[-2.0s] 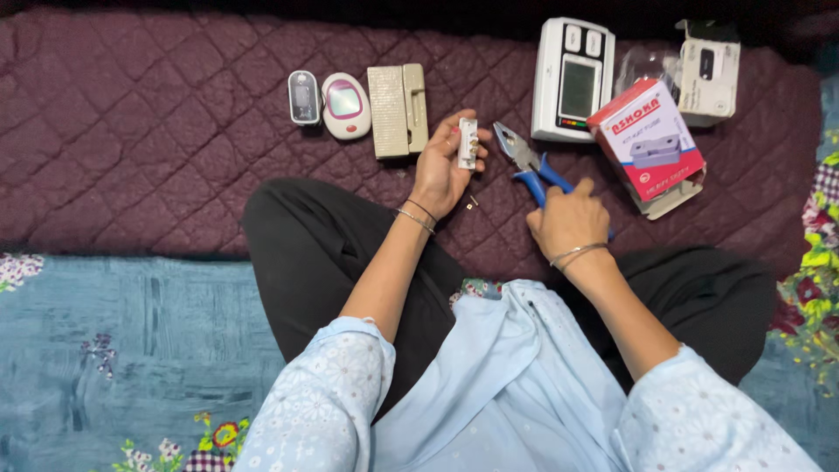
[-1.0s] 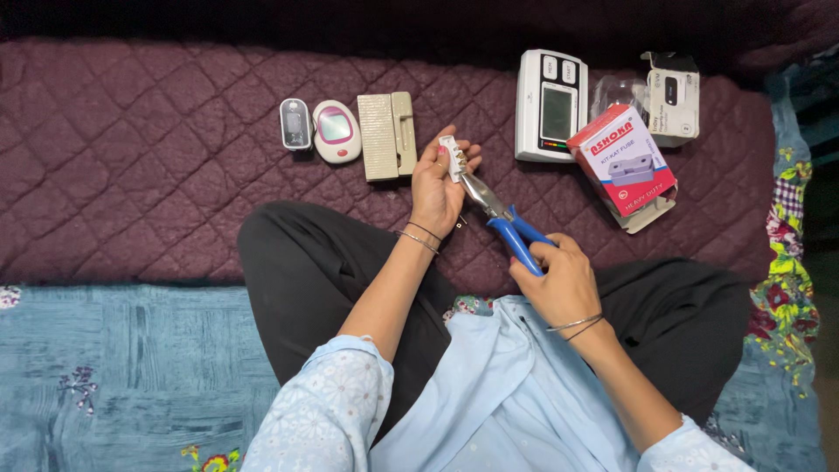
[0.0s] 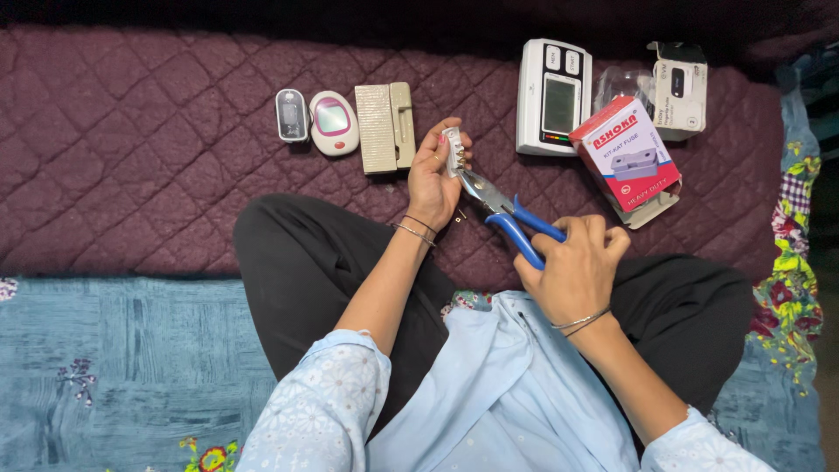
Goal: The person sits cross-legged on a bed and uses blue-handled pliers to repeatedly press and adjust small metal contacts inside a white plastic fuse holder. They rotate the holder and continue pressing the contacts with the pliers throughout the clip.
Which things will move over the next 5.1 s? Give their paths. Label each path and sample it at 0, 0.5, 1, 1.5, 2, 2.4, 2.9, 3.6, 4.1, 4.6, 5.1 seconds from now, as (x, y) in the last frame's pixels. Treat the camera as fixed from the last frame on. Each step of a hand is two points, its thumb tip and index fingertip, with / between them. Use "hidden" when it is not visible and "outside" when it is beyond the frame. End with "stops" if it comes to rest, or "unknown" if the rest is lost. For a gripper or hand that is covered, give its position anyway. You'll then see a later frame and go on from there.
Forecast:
left hand: (444, 137)/(456, 120) (454, 141)/(466, 125) (456, 140)/(469, 125) (450, 137)/(463, 121) (456, 139)/(468, 124) (453, 137)/(465, 121) (453, 138)/(464, 122) (460, 138)/(473, 126) (462, 142)/(473, 130) stops
right hand: (520, 257)/(536, 245) (519, 257)/(530, 245) (513, 262)/(523, 260) (505, 264)/(511, 263) (500, 261)/(513, 261) (506, 256)/(521, 261) (508, 255)/(525, 258) (516, 253)/(530, 249) (518, 256)/(530, 252) (518, 254)/(532, 249) (522, 252)/(535, 245)

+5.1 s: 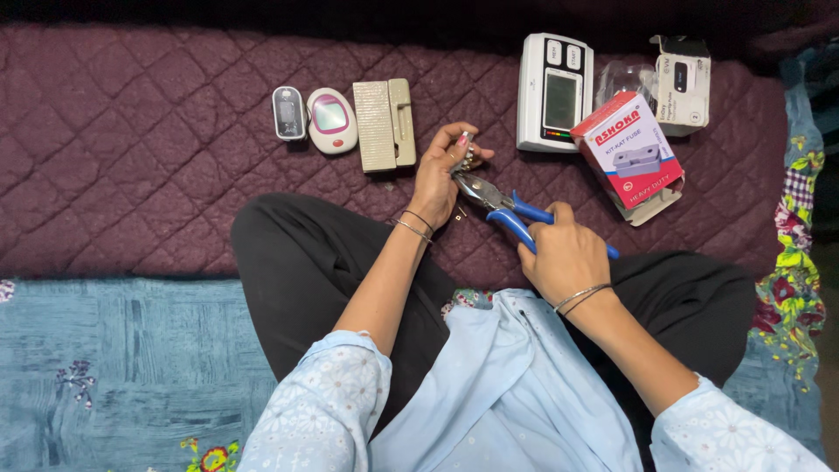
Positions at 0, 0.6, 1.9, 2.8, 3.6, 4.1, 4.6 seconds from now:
blue-handled pliers: (509, 210) (512, 207) (558, 207) (558, 207) (528, 194) (506, 220) (503, 217)
white plastic fuse holder with metal contacts: (465, 155) (464, 154) (474, 148) (466, 161) (454, 141) (452, 149) (454, 142)
left hand: (464, 139)/(474, 130) (459, 143)/(473, 131) (458, 132)/(472, 119) (454, 138)/(466, 129) (441, 119)/(457, 114) stops
right hand: (522, 248)/(535, 242) (533, 239)/(547, 238) (480, 175)/(483, 168) (478, 186)/(486, 175) (521, 217)/(542, 218) (502, 251)/(522, 242) (501, 248)/(520, 241)

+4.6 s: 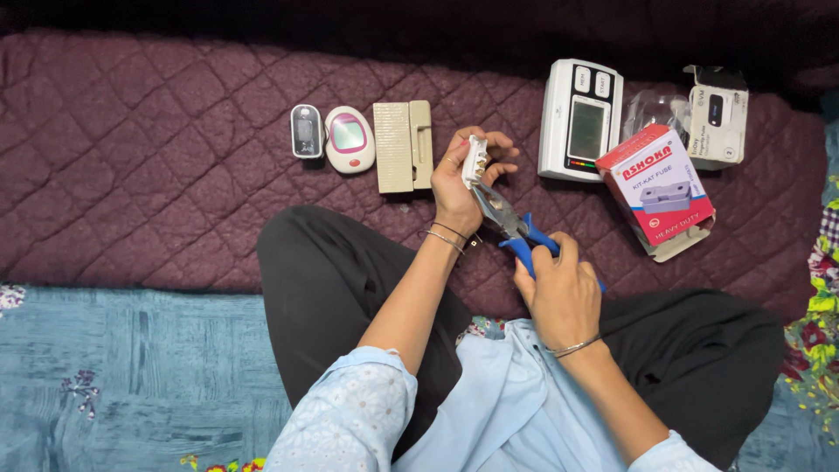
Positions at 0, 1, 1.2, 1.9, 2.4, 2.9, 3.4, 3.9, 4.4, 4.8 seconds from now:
blue-handled pliers: (522, 236) (530, 239) (530, 233) (533, 227) (531, 225) (536, 223) (530, 229) (534, 226) (540, 223) (538, 241)
left hand: (465, 144)/(482, 137) (479, 149)/(492, 145) (474, 149)/(487, 141) (480, 149)/(493, 150) (479, 146)/(495, 145) (480, 146)/(496, 142) (476, 147)/(492, 144) (482, 148)/(498, 145) (483, 151)/(499, 148) (472, 146)/(486, 143)
right hand: (517, 266)/(537, 260) (525, 267)/(551, 263) (528, 261)/(551, 256) (532, 255)/(557, 248) (534, 254)/(550, 239) (535, 251)/(559, 240) (534, 253)/(552, 246) (536, 250)/(555, 243) (541, 251)/(566, 240) (551, 270)/(576, 275)

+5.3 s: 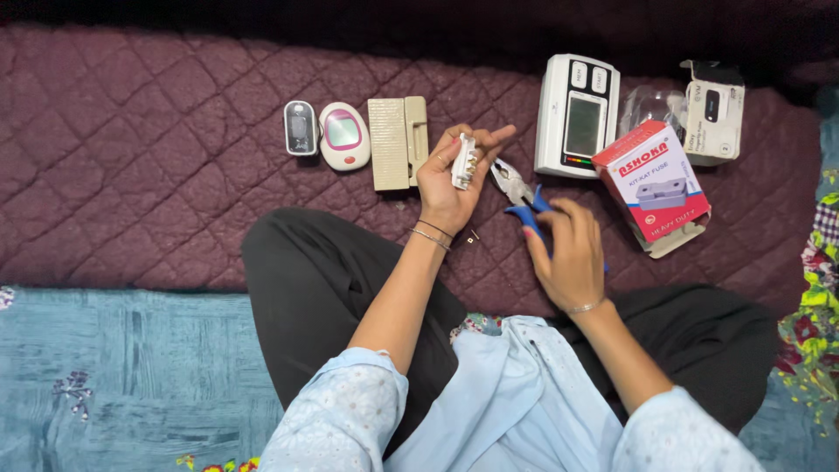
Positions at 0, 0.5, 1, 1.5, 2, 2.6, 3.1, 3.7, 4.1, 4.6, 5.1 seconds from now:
blue-handled pliers: (530, 207) (555, 226) (555, 226) (555, 226) (518, 211) (522, 245) (510, 242) (517, 228) (515, 218) stops
white plastic fuse holder with metal contacts: (464, 161) (480, 174) (484, 172) (488, 175) (462, 172) (460, 173) (459, 170) (459, 165) stops
left hand: (457, 141)/(470, 137) (474, 148)/(488, 146) (480, 150)/(494, 148) (483, 155)/(500, 153) (449, 146)/(468, 146) (437, 147)/(466, 147) (441, 145)/(463, 146) (451, 144)/(468, 139) (448, 134)/(464, 129) (449, 135)/(466, 131) (441, 137)/(467, 137)
right hand: (530, 232)/(544, 219) (487, 211)/(490, 198) (483, 200)/(489, 195) (481, 204)/(489, 200) (521, 253)/(546, 237) (538, 277)/(542, 300) (519, 283)/(534, 286) (532, 265)/(543, 260) (532, 250)/(544, 246) stops

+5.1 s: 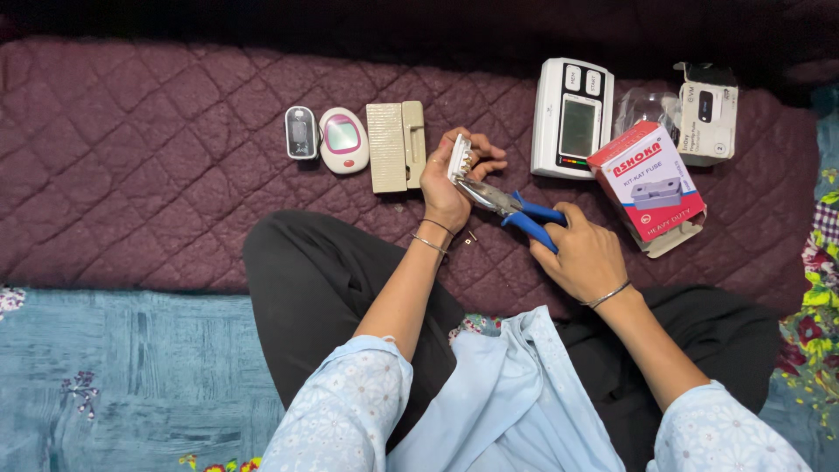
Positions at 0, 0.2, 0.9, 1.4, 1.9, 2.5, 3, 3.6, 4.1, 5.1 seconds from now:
blue-handled pliers: (518, 212) (517, 215) (510, 220) (508, 220) (508, 227) (504, 229) (506, 230) (501, 230) stops
left hand: (444, 137)/(469, 136) (429, 141)/(467, 137) (441, 146)/(473, 141) (459, 148)/(474, 141) stops
right hand: (534, 243)/(549, 238) (531, 246)/(547, 245) (522, 248)/(549, 270) (524, 249)/(554, 265) (519, 261)/(538, 268) (515, 264)/(537, 271) (518, 269)/(542, 266) (519, 282)/(530, 278) (511, 289)/(529, 273) (514, 289)/(535, 284)

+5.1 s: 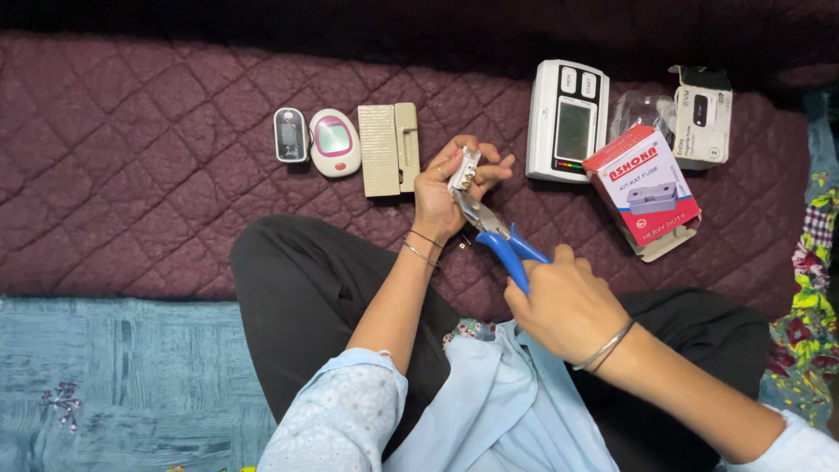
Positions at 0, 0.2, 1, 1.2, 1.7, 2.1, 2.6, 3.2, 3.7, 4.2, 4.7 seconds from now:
blue-handled pliers: (501, 239) (500, 238) (506, 238) (505, 239) (498, 241) (502, 239) (510, 236) (515, 235) (526, 241) (511, 259) (513, 237)
right hand: (514, 291)/(534, 286) (516, 289)/(532, 292) (522, 291)/(541, 283) (521, 293)/(542, 281) (519, 324)/(519, 283) (527, 324)/(531, 289) (546, 318)/(543, 279) (558, 313)/(557, 280) (565, 308)/(563, 300) (562, 293)/(556, 315) (551, 303)/(536, 302)

